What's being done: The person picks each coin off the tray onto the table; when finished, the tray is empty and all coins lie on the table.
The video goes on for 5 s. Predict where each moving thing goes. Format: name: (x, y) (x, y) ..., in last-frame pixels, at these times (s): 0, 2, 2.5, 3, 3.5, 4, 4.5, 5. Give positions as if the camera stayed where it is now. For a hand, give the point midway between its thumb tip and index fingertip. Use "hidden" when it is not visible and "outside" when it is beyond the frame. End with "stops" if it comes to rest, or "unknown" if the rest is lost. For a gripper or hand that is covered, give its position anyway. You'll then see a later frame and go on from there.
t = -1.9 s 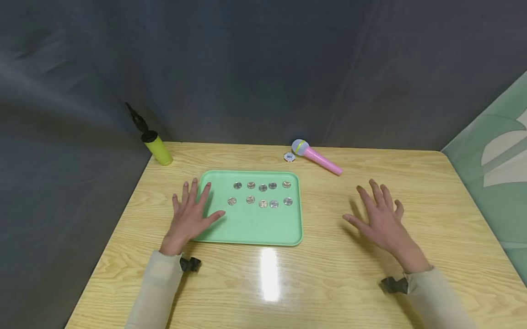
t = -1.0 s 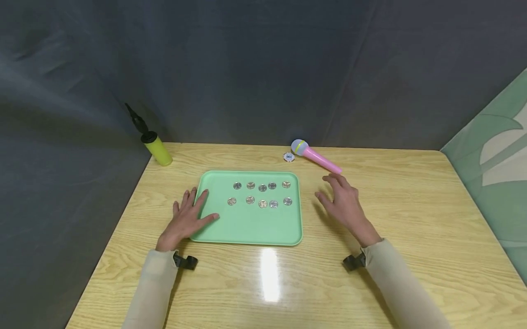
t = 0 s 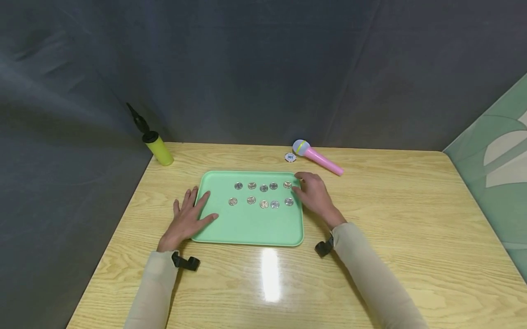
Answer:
silver coin: (287, 185) (288, 184) (292, 185) (297, 185) (302, 183) (314, 184) (319, 184) (319, 184)
right hand: (300, 181) (293, 186) (297, 183) (304, 181) (312, 180) (323, 181) stops

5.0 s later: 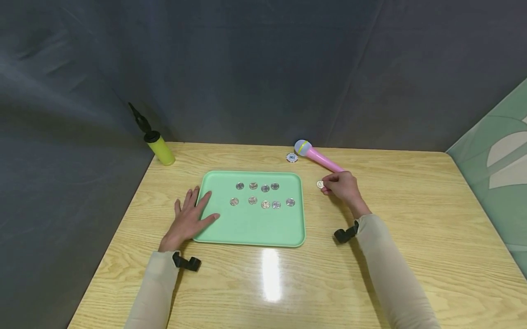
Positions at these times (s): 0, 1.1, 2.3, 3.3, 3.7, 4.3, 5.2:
right hand: (329, 182) (323, 176) (286, 181) (278, 184) (278, 186) (280, 186) (287, 183)

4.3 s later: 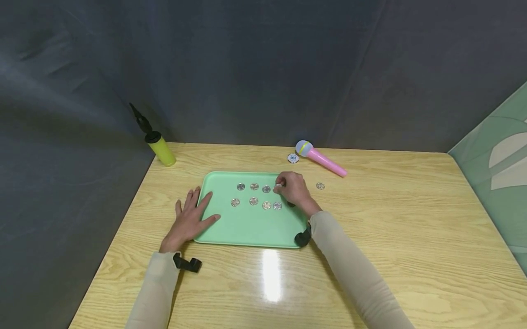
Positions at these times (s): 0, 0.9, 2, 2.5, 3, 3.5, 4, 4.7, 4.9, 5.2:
silver coin: (278, 187) (281, 186) (303, 182) (318, 183) (334, 185) stops
right hand: (281, 187) (288, 184) (313, 181) (328, 181) (344, 182) (346, 183) (346, 184) (346, 182) (346, 180) (338, 175)

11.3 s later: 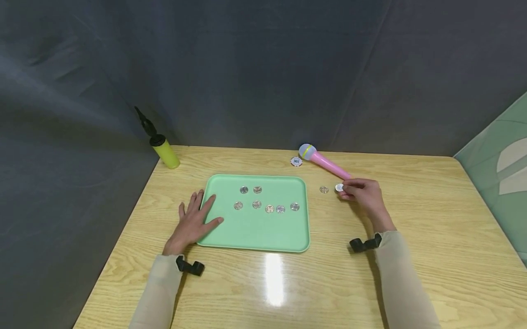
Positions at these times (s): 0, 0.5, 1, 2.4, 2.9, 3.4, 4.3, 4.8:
silver coin: (339, 187) (353, 189) (358, 192) hidden (358, 193) stops
right hand: (350, 185) (363, 187) (368, 189) (347, 180) (312, 180) (291, 184) (272, 187) (263, 189)

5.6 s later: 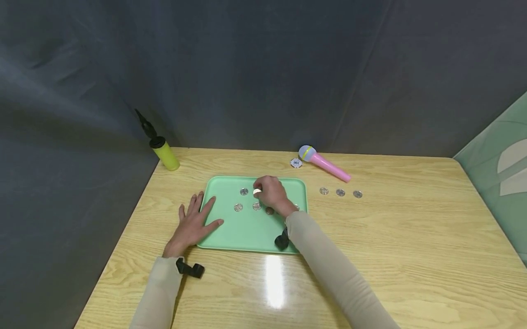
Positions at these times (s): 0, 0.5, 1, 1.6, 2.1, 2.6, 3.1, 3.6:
silver coin: (257, 191) (259, 192) (264, 191) (278, 189) (293, 186) (310, 187) (325, 187) (340, 188)
right hand: (259, 191) (262, 192) (270, 189) (285, 186) (301, 184) (319, 184) (335, 184) (351, 186)

